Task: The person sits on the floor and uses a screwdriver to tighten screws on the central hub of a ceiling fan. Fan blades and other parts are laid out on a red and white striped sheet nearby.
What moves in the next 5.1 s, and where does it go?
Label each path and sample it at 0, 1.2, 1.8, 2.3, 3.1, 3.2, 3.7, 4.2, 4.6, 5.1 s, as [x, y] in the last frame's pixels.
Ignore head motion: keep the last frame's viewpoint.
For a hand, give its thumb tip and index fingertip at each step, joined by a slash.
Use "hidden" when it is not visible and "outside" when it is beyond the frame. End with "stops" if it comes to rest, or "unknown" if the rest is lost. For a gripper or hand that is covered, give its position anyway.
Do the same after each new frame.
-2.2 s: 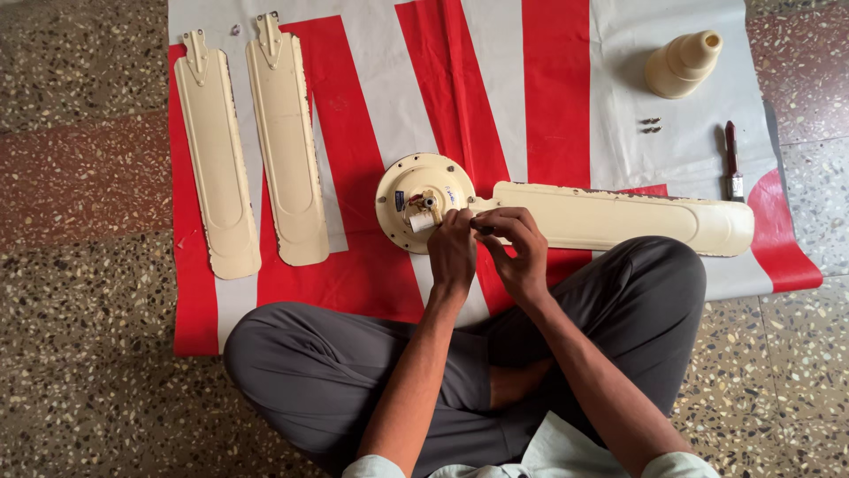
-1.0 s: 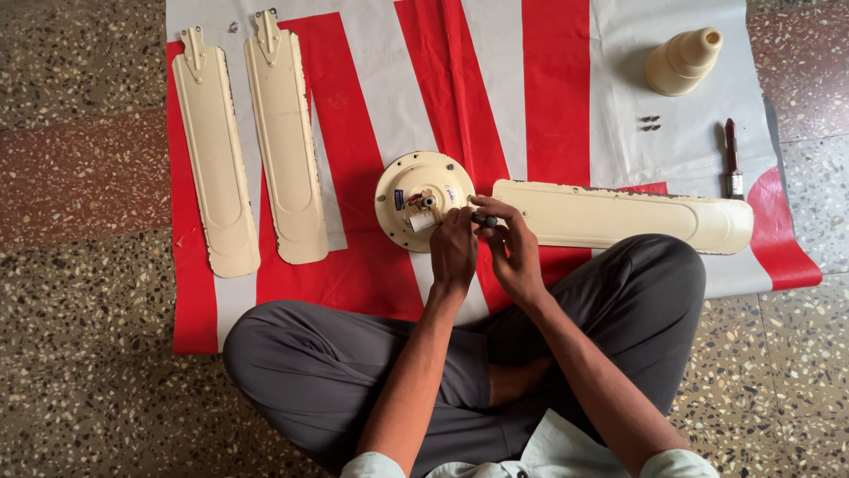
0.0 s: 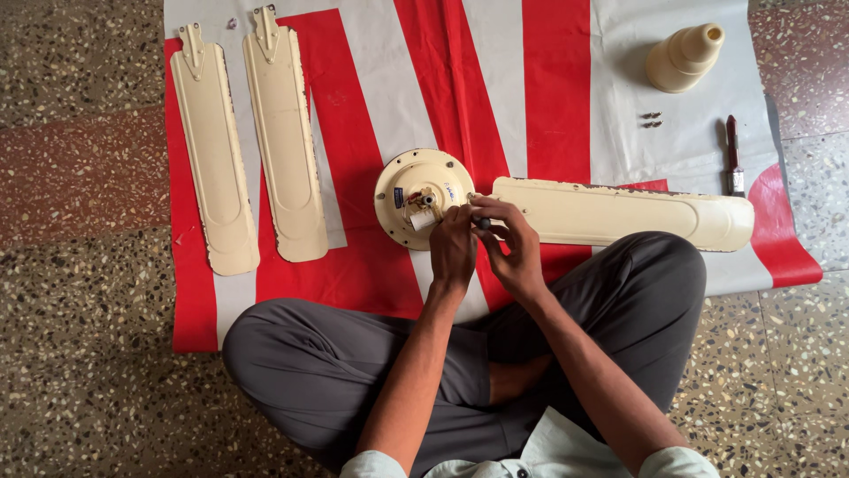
right hand: [480, 235]/[478, 212] [486, 226]/[486, 211] [484, 231]/[486, 203] [481, 232]/[485, 204] [478, 228]/[495, 215] [474, 235]/[496, 214] [481, 232]/[483, 207] stops

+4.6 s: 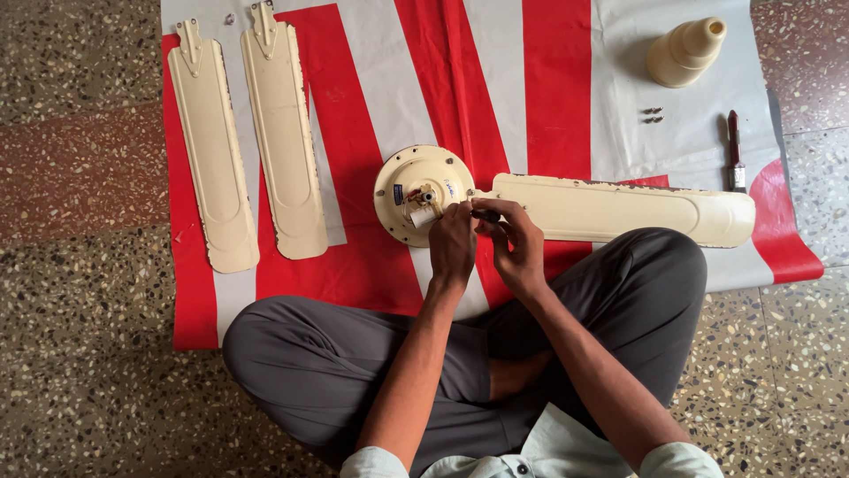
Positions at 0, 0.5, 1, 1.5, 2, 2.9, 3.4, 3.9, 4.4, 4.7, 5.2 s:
right hand: [491, 229]/[482, 204] [483, 228]/[480, 205] [476, 230]/[487, 204] [481, 228]/[484, 205] [483, 227]/[486, 199] [483, 224]/[484, 208] [472, 229]/[483, 213] [474, 234]/[481, 217] [476, 239]/[488, 221] [485, 234]/[483, 217] [485, 238]/[482, 217]

